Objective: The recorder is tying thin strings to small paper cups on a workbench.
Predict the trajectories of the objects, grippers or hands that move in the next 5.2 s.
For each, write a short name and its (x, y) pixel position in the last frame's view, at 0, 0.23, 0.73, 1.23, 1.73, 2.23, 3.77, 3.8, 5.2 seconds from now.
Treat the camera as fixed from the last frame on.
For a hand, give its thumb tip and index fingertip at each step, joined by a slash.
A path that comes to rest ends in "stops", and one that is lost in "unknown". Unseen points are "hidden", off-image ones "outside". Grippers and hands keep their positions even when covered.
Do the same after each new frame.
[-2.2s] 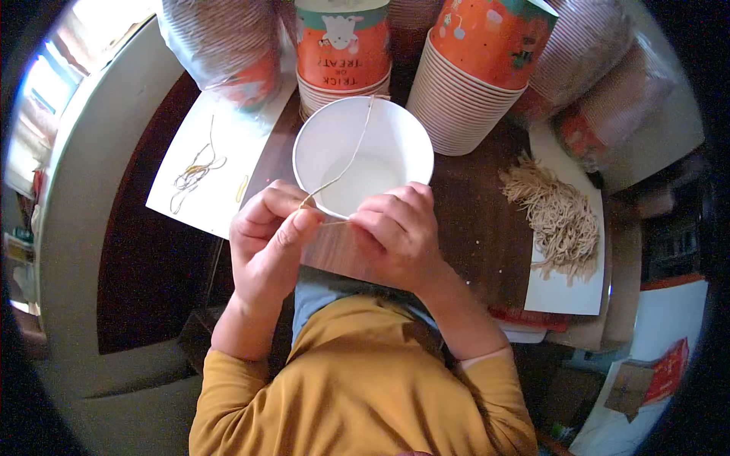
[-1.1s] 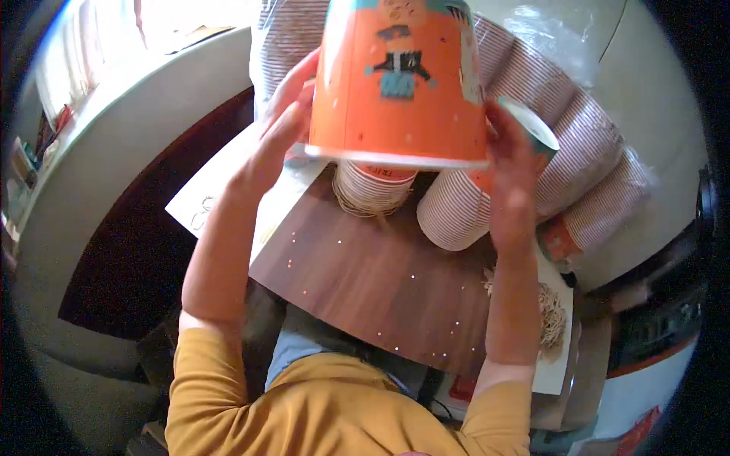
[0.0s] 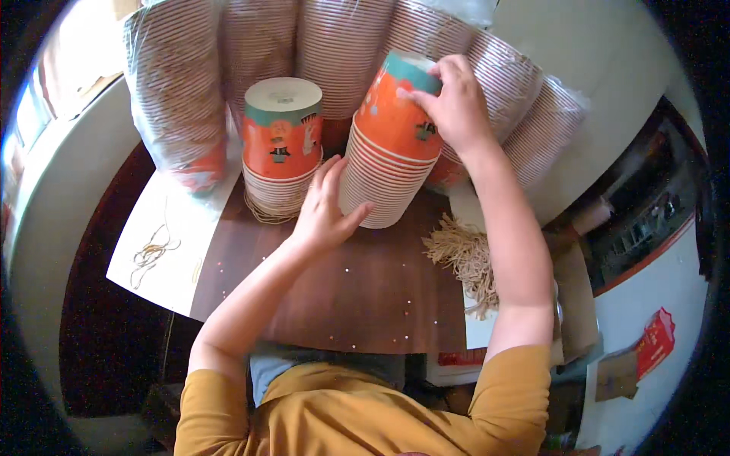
orange Halloween paper cup: (401, 106) (439, 60) (574, 143) (344, 269) (328, 253) (352, 245) (352, 245) (352, 245) (336, 254)
thin twine string: hidden hidden hidden hidden hidden (524, 198) (375, 303) (378, 304) (291, 250)
left hand: (361, 207)/(338, 158) (387, 197)/(359, 147) (393, 243)/(370, 175) (300, 318)/(304, 307) (283, 301)/(286, 288) (317, 265)/(327, 236) (386, 258)/(381, 251) (382, 256)/(377, 250) (275, 261)/(278, 247)
right hand: (409, 92)/(435, 73) (457, 40)/(482, 25) (603, 225)/(609, 222) (483, 265)/(483, 263) (499, 247)/(507, 259) (542, 171)/(539, 177) (401, 266)/(393, 202) (396, 261)/(388, 207) (296, 249)/(301, 251)

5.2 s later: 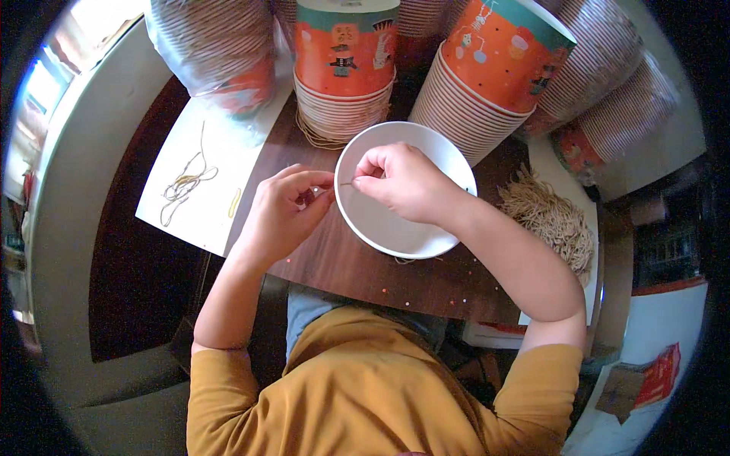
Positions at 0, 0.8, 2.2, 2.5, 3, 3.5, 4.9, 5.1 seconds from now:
orange Halloween paper cup: (404, 194) (410, 178) (413, 177) (413, 185) (354, 159) (336, 161) (342, 157) (343, 157)
thin twine string: (349, 184) (350, 219) (394, 279) (382, 267) (349, 240) (353, 243) (349, 228) (349, 226)
left hand: (328, 196)/(334, 179) (334, 235)/(336, 232) (380, 255)/(395, 245) (370, 259)/(376, 252) (349, 235)/(344, 227) (341, 244)/(342, 234) (334, 239)/(333, 235) (333, 236)/(331, 231)
right hand: (356, 183)/(362, 185) (391, 254)/(396, 217) (409, 255)/(409, 236) (396, 271)/(394, 249) (366, 240)/(351, 225) (366, 228)/(351, 221) (371, 226)/(374, 220) (372, 225)/(385, 221)

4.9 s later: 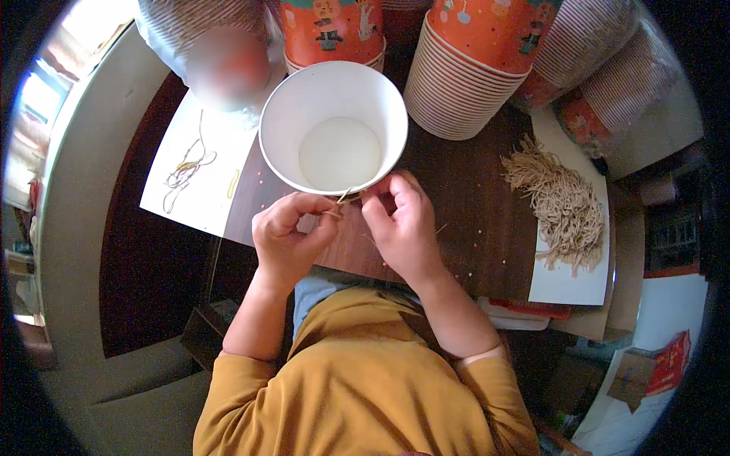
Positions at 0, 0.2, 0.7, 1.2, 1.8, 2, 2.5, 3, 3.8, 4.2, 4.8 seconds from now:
orange Halloween paper cup: (333, 129) (333, 128) (345, 122) (343, 118) (341, 117) (343, 116) (343, 116) (343, 117) (335, 123) (338, 119) (337, 114)
thin twine string: (343, 199) (342, 197) (344, 193) (343, 193) (339, 192) (343, 192) (348, 191) (353, 188) (358, 182) (353, 177) (353, 173)
left hand: (328, 212)/(326, 207) (327, 209)/(324, 203) (326, 205)/(325, 200) (328, 206)/(329, 200) (321, 201)/(318, 195) (323, 199)/(322, 194) (326, 208)/(331, 177) (344, 192)/(348, 189) (331, 193)/(330, 204) (356, 192)/(345, 179) (348, 175)/(340, 177)
right hand: (366, 197)/(368, 191) (366, 196)/(378, 190) (378, 190)/(388, 175) (357, 196)/(355, 182) (355, 193)/(355, 186) (362, 195)/(362, 188) (366, 193)/(363, 186) (369, 195)/(365, 185) (381, 179)/(390, 187) (370, 192)/(372, 181) (368, 192)/(368, 178)

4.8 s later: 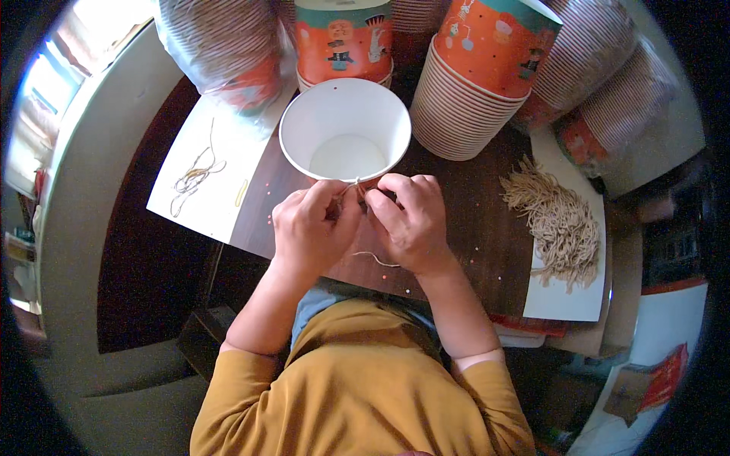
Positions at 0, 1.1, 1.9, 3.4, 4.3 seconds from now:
orange Halloween paper cup: (344, 132) (331, 153) (329, 153) (312, 164) (417, 179)
thin twine string: (357, 189) (335, 221) (327, 231) (340, 261) (413, 227)
left hand: (353, 191)/(345, 192) (329, 229)/(326, 227) (314, 232)/(310, 234) (338, 284)/(333, 282) (327, 296)/(331, 289)
right hand: (371, 208)/(371, 194) (341, 235)/(335, 214) (335, 230)/(336, 214) (350, 226)/(349, 194) (504, 147)/(494, 138)

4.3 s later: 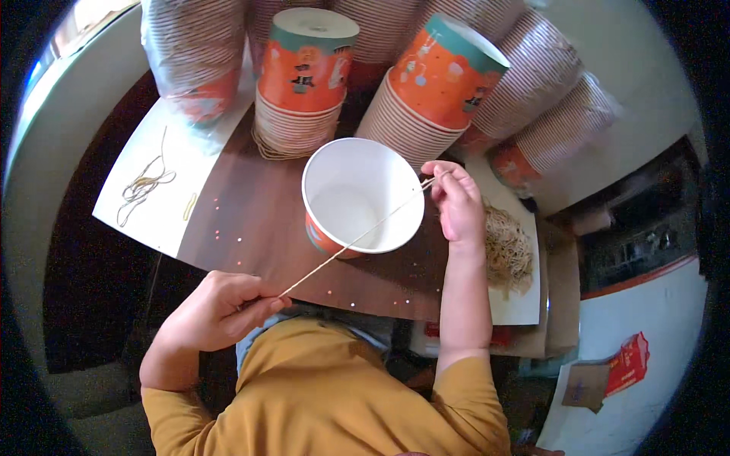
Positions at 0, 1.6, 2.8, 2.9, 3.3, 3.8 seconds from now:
orange Halloween paper cup: (362, 197) (364, 179) (345, 210) (340, 214) (345, 211) (359, 220)
thin twine string: (357, 241) (351, 214) (386, 224) (382, 242) (396, 227) (406, 213)
left hand: (281, 306)/(283, 299) (340, 213)/(338, 234) (290, 258)/(293, 250) (276, 252)/(279, 242) (289, 267)/(296, 253) (297, 281)/(310, 264)
right hand: (440, 170)/(431, 163) (346, 219)/(330, 193) (362, 291)/(362, 279) (362, 293)/(361, 284) (375, 295)/(370, 292) (339, 266)/(339, 263)

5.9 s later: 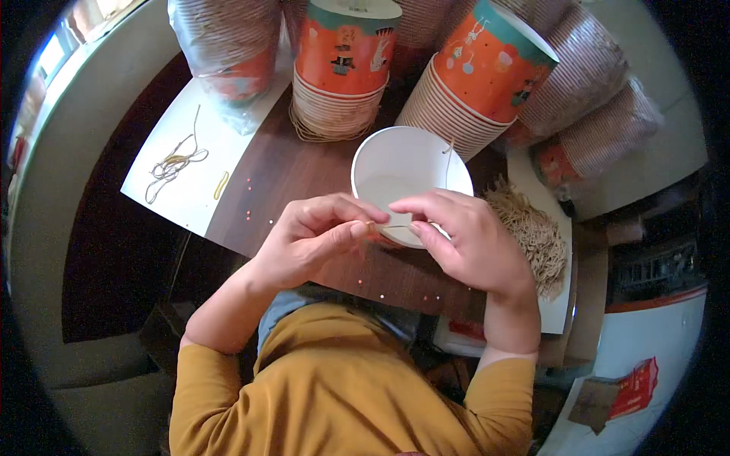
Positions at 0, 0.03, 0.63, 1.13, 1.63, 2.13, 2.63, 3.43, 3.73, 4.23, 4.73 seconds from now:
orange Halloween paper cup: (411, 180) (411, 180) (391, 194) (399, 184) (395, 185) (329, 157) (318, 156) (312, 157) stops
thin twine string: (394, 226) (385, 224) (337, 210) (346, 207) (348, 232) (306, 217) (315, 215) (308, 209) stops
left hand: (363, 228)/(370, 226) (364, 226)/(375, 223) (352, 229)/(353, 227) (350, 240)/(350, 234) (332, 243)/(330, 238) (320, 231)/(315, 224) (320, 232)/(316, 223) (305, 230)/(301, 227) (301, 231)/(297, 226) (304, 230)/(305, 227) (310, 229)/(310, 225)
right hand: (413, 230)/(401, 205) (411, 232)/(398, 209) (408, 182)/(406, 161) (374, 240)/(376, 229) (361, 253)/(363, 238) (340, 229)/(326, 227) (340, 219)/(328, 213) (340, 217)/(325, 214) (343, 211)/(328, 212) (335, 221)/(324, 219) (339, 220)/(328, 217)

